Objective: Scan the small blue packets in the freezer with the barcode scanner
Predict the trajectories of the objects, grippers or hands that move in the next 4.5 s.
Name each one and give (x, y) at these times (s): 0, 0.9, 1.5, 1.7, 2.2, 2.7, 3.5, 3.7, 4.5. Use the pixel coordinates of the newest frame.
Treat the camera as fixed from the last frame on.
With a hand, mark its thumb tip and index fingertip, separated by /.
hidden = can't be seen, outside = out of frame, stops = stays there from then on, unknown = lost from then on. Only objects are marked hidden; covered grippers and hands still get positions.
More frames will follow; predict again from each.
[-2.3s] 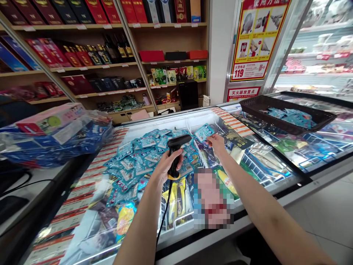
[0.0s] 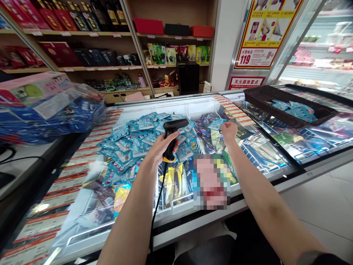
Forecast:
black and yellow barcode scanner: (172, 133) (171, 136) (178, 136) (182, 138) (184, 139) (183, 139) (177, 134) (172, 129) (177, 131)
small blue packet: hidden (188, 141) (203, 130) (205, 126) (205, 125) (205, 126) (215, 122) (223, 123) (225, 123)
left hand: (180, 133)/(179, 138) (180, 135)/(180, 140) (183, 137)/(184, 141) (189, 139)/(187, 144) (191, 141)/(188, 145) (190, 140)/(188, 144) (184, 132)/(182, 137) (177, 127)/(177, 133) (179, 128)/(181, 134)
right hand: (223, 125)/(223, 124) (185, 145)/(190, 147) (207, 129)/(211, 125) (208, 128)/(212, 125) (208, 126)/(211, 125) (209, 126)/(211, 124) (221, 122)/(223, 119) (230, 122)/(231, 120) (192, 139)/(197, 134)

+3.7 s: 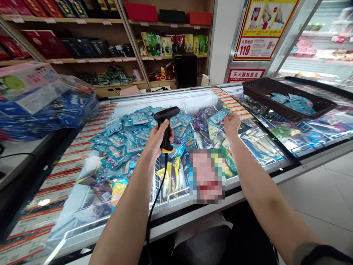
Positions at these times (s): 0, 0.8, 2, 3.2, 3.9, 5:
black and yellow barcode scanner: (165, 123) (171, 125) (174, 127) (170, 127) stops
small blue packet: hidden (189, 129) (203, 118) (215, 116) (214, 116) (218, 115)
left hand: (170, 121)/(171, 127) (172, 122)/(175, 128) (178, 125)/(180, 132) (175, 125)/(177, 131) stops
right hand: (226, 116)/(228, 114) (187, 133)/(193, 129) (211, 118)/(209, 115) (222, 113)/(221, 110) (214, 120)/(218, 114) (191, 120)/(194, 116)

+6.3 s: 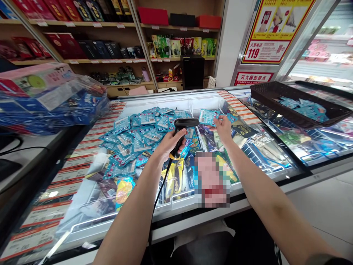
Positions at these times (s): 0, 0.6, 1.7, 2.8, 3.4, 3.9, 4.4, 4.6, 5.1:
black and yellow barcode scanner: (182, 130) (178, 129) (165, 126) (166, 126) (171, 127) (181, 129) (182, 130) (181, 130) (178, 129)
small blue packet: (208, 117) (219, 115) (213, 114) stops
small blue packet: hidden hidden hidden (193, 129) (211, 117) (211, 116) (210, 117) (213, 116) (232, 117)
left hand: (186, 130)/(186, 136) (183, 128)/(184, 133) (170, 123)/(172, 129) (171, 124)/(173, 131) (176, 125)/(176, 134) (186, 129)/(184, 137) (187, 131)/(186, 137) (186, 130)/(186, 135) (182, 129)/(183, 135)
right hand: (213, 117)/(216, 117) (221, 117)/(229, 111) (195, 130)/(197, 126) (189, 128)/(191, 121) (211, 116)/(216, 119) (215, 117)/(220, 121) (213, 118)/(219, 121) (217, 116)/(220, 119) (233, 118)/(234, 121)

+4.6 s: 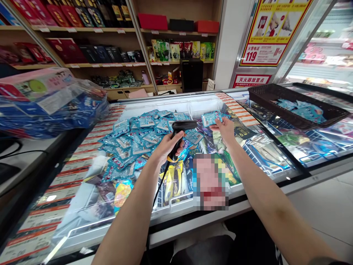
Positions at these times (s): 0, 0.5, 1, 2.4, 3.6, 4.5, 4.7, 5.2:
black and yellow barcode scanner: (180, 132) (177, 132) (174, 131) (176, 132) (179, 133) (162, 128) (159, 126) (154, 126)
small blue packet: (211, 119) (230, 120) hidden (238, 130) stops
small blue packet: (194, 136) (194, 136) (194, 136) (204, 125) (205, 120) (226, 120) stops
left hand: (184, 133)/(185, 138) (181, 132)/(182, 138) (180, 130)/(180, 135) (181, 131)/(180, 138) (184, 133)/(184, 141) (167, 126)/(170, 131) (163, 125)/(167, 130) (157, 123)/(163, 129)
right hand: (216, 119)/(218, 122) (231, 120)/(233, 123) (216, 122)/(218, 122) (209, 120)/(216, 127) (208, 121)/(215, 125) (227, 123)/(236, 118) (225, 122)/(233, 117) (188, 127)/(186, 119)

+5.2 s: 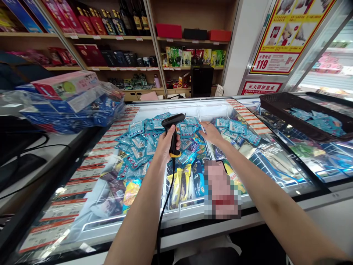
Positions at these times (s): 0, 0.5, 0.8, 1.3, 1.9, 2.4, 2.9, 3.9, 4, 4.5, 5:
black and yellow barcode scanner: (172, 128) (173, 128) (175, 128) (185, 131) (189, 134) (185, 133) (182, 131) (170, 128) (170, 129) (180, 131) (189, 134)
small blue packet: (192, 121) (194, 122) (204, 126) (212, 127) (213, 126) (225, 120) (237, 123) stops
small blue packet: (186, 130) (186, 130) (186, 130) (186, 130) (186, 130) (186, 130) (186, 130) (186, 130) (185, 130) (210, 127) (213, 126)
left hand: (175, 125)/(179, 132) (176, 125)/(180, 131) (178, 126)/(182, 132) (189, 130)/(190, 136) (194, 133)/(193, 140) (190, 131)/(190, 138) (187, 129)/(187, 136) (174, 126)/(178, 132) (173, 125)/(177, 132) (183, 129)/(186, 134) (194, 132)/(193, 139)
right hand: (201, 131)/(199, 123) (200, 126)/(197, 126) (210, 127)/(208, 127) (218, 130)/(221, 123) (219, 130)/(222, 124) (231, 125)/(231, 121) (237, 127)/(241, 124) (184, 136)/(193, 132) (185, 137)/(194, 132) (211, 131)/(216, 127) (215, 131)/(219, 128)

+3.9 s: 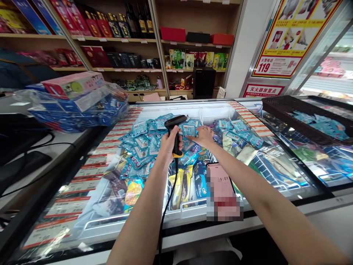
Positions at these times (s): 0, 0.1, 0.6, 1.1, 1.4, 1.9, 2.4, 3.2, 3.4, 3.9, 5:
black and yellow barcode scanner: (174, 129) (174, 129) (183, 131) (192, 134) (193, 135) (194, 135) (188, 133) (179, 130) (177, 130) (170, 128) (173, 130)
small blue packet: (189, 131) (189, 131) (213, 128) (217, 127) (215, 128) (214, 129) (223, 124) (238, 128) stops
left hand: (178, 126)/(181, 132) (178, 126)/(180, 133) (187, 129)/(189, 135) (198, 133)/(196, 140) (199, 133)/(197, 141) (200, 134)/(198, 141) (193, 131)/(194, 137) (185, 128)/(185, 133) (182, 127)/(183, 133) (174, 126)/(177, 132) (175, 126)/(179, 133)
right hand: (187, 137)/(196, 133) (188, 137)/(196, 133) (214, 133)/(218, 128) (217, 132)/(221, 129) (217, 133)/(220, 129) (217, 133)/(221, 130) (226, 129)/(229, 124) (236, 131)/(238, 128) (226, 131)/(227, 125) (203, 134)/(201, 130) (203, 128)/(206, 124)

